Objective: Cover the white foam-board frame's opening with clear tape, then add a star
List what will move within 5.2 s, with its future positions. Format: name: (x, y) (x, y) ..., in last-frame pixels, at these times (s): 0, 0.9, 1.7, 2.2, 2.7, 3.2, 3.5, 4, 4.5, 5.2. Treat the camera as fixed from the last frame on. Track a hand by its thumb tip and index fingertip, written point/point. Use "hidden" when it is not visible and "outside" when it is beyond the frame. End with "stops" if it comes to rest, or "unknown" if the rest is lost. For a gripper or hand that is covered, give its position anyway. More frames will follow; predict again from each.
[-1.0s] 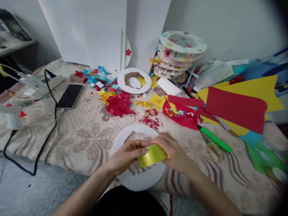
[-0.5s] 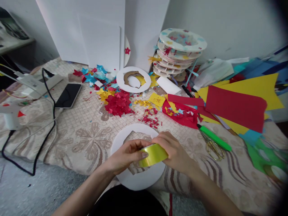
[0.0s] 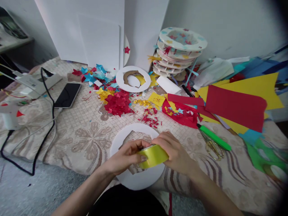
yellowish roll of clear tape: (153, 157) (155, 151) (155, 150) (154, 152) (154, 154) (153, 148) (151, 148) (153, 149) (150, 152) (148, 148)
left hand: (149, 159)/(152, 149) (144, 155)/(147, 149) (145, 158)/(147, 152) (149, 151)/(150, 152) (150, 153)/(151, 154) (140, 152)/(143, 150) (144, 146)/(142, 150) (143, 155)/(147, 147) (148, 158)/(150, 150) (141, 159)/(140, 152)
right hand: (157, 147)/(153, 147) (159, 149)/(157, 139) (157, 146)/(157, 138) (158, 146)/(155, 141) (157, 149)/(151, 138) (156, 146)/(156, 137) (158, 145)/(155, 138) (159, 144)/(155, 139) (155, 146)/(149, 142) (153, 145)/(152, 130)

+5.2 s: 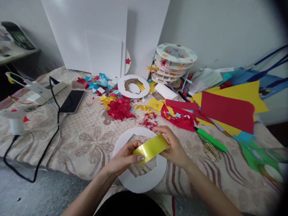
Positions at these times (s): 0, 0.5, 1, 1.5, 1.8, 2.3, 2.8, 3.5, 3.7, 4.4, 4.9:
yellowish roll of clear tape: (151, 149) (151, 151) (150, 152) (151, 152) (154, 151) (153, 152) (154, 155) (153, 155) (156, 154) (154, 154) (154, 156)
left hand: (145, 159)/(144, 153) (146, 160)/(143, 152) (149, 158)/(145, 151) (146, 160)/(145, 153) (146, 167)/(147, 151) (149, 164)/(148, 154) (149, 165)/(151, 155) (150, 163)/(149, 156) (150, 167)/(153, 154) (155, 165)/(151, 157) (155, 173)/(153, 157)
right hand: (155, 147)/(153, 132) (158, 147)/(154, 140) (158, 146)/(151, 139) (155, 149)/(152, 135) (158, 147)/(157, 139) (161, 149)/(156, 141) (162, 151)/(157, 141) (161, 151)/(157, 142) (161, 150)/(158, 140) (160, 165)/(156, 145) (160, 164)/(154, 149)

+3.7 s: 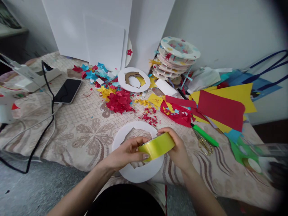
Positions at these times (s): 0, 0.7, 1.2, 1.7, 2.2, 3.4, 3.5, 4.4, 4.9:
yellowish roll of clear tape: (157, 146) (155, 146) (154, 148) (153, 148) (153, 148) (153, 153) (152, 151) (151, 128) (165, 141)
left hand: (152, 157)/(154, 146) (156, 156)/(152, 149) (155, 164)/(153, 149) (154, 163)/(152, 150) (155, 163)/(153, 150) (154, 167)/(151, 148) (152, 168)/(151, 148) (151, 142)/(152, 131) (157, 148)/(164, 144)
right hand: (161, 142)/(159, 133) (160, 156)/(158, 137) (160, 155)/(155, 141) (158, 157)/(154, 143) (156, 158)/(153, 142) (152, 145)/(156, 146) (154, 151)/(155, 149) (158, 145)/(157, 134) (181, 127)/(167, 122)

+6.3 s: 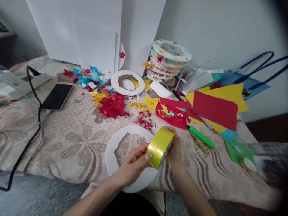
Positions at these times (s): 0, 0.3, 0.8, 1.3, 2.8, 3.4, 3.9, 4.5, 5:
left hand: (153, 154)/(160, 150) (156, 157)/(164, 151) (155, 155)/(164, 148) (155, 153)/(162, 152) (157, 161)/(159, 154) (156, 163)/(159, 156) (157, 167)/(160, 156) (158, 169)/(161, 155) (157, 167)/(160, 157)
right hand: (178, 137)/(165, 131) (180, 141)/(164, 131) (181, 143)/(165, 133) (180, 145)/(165, 135) (176, 145)/(162, 135) (175, 146)/(162, 135) (176, 146)/(163, 135) (177, 147)/(163, 135) (175, 147)/(162, 135)

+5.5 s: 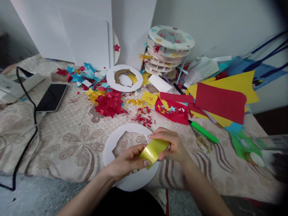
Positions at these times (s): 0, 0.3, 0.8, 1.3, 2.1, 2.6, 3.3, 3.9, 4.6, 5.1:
left hand: (152, 164)/(157, 155) (154, 163)/(157, 157) (151, 166)/(156, 156) (152, 171)/(154, 158) (150, 168)/(152, 159) (149, 169)/(153, 159) (148, 168)/(152, 160) (148, 168)/(152, 160) (148, 169)/(152, 159) (148, 172)/(151, 160)
right hand: (159, 163)/(149, 138) (159, 165)/(149, 138) (155, 166)/(149, 139) (153, 169)/(148, 141) (152, 169)/(148, 141) (152, 170)/(147, 142) stops

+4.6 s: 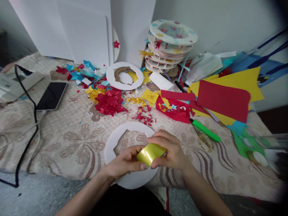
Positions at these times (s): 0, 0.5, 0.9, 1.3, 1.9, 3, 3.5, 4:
left hand: (149, 168)/(152, 158) (148, 171)/(152, 159) (148, 169)/(152, 159) (147, 169)/(152, 159) (148, 170)/(152, 159) (141, 159)/(150, 152) stops

